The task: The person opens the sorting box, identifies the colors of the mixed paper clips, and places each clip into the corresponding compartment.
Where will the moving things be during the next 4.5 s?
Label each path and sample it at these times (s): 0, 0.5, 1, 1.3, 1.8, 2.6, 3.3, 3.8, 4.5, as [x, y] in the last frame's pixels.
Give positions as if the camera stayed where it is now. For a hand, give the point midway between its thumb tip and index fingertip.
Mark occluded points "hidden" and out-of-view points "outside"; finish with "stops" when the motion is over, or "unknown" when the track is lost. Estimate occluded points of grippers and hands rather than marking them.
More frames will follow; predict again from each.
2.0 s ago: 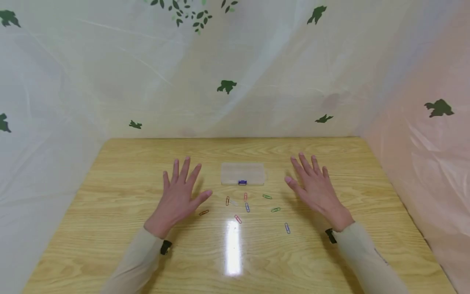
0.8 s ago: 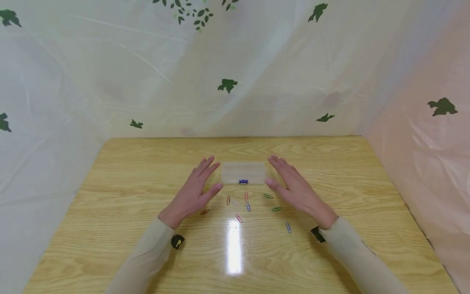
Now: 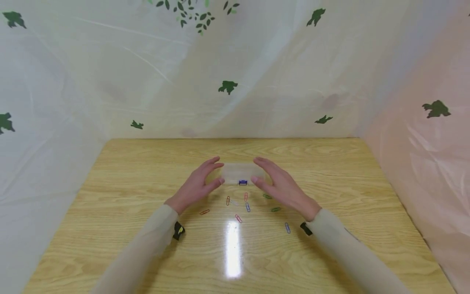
left hand: [224, 172] [229, 177] [230, 177] stops
right hand: [254, 169] [248, 176] [246, 181] stops

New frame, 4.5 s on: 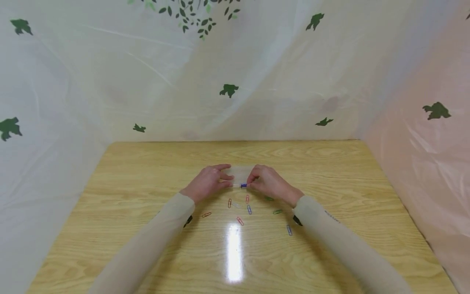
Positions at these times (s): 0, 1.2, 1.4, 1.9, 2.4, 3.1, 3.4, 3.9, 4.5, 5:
left hand: [234, 181] [233, 181] [234, 181] [233, 182] [232, 183] [231, 181] [230, 175] [228, 173] [227, 171] [225, 170]
right hand: [249, 186] [248, 190] [249, 187] [255, 177] [260, 178] [261, 179] [262, 177] [263, 170] [264, 158] [264, 152]

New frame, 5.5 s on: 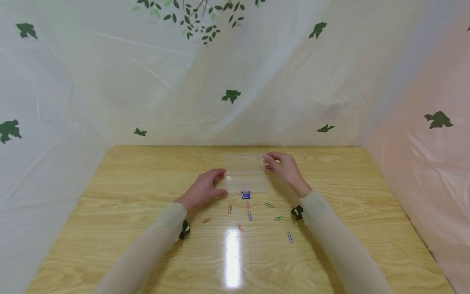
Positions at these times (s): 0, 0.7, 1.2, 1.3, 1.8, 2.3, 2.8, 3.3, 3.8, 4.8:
right hand: [265, 156] [264, 156] [264, 154] [264, 154] [265, 155] [268, 154] [277, 168] [279, 187] [279, 202] [278, 218]

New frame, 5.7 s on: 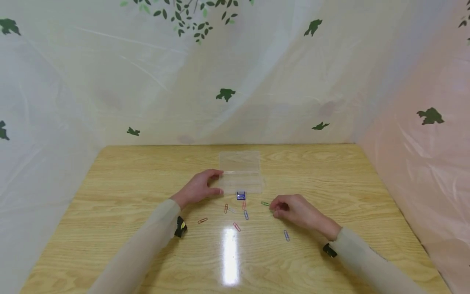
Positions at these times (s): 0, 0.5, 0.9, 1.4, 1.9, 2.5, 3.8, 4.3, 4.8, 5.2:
green paper clip: [274, 212] [273, 207] [270, 197] [264, 187] [257, 184] [253, 184] [251, 190] stops
right hand: [273, 213] [274, 207] [271, 198] [265, 187] [257, 185] [253, 185] [256, 183] [264, 191] [267, 198] [267, 201]

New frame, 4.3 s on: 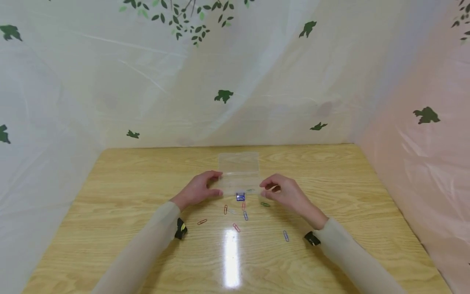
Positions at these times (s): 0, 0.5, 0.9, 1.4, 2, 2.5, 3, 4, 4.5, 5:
green paper clip: [265, 204] [265, 204] [265, 204] [265, 204] [264, 205] [264, 209] [263, 205] [259, 188] [257, 183] [253, 181]
right hand: [262, 190] [265, 198] [266, 201] [266, 205] [266, 206] [265, 209] [264, 205] [260, 188] [258, 184] [255, 180]

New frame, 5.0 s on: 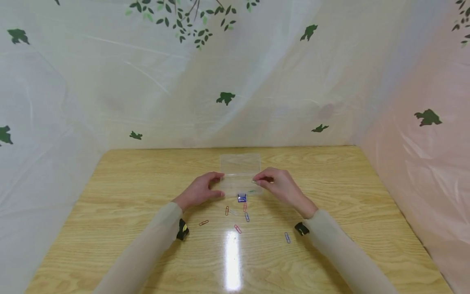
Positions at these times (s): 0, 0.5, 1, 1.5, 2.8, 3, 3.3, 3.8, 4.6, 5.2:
right hand: [257, 182] [254, 183] [252, 184] [255, 184] [280, 204] [280, 211] [283, 220] [285, 233] stops

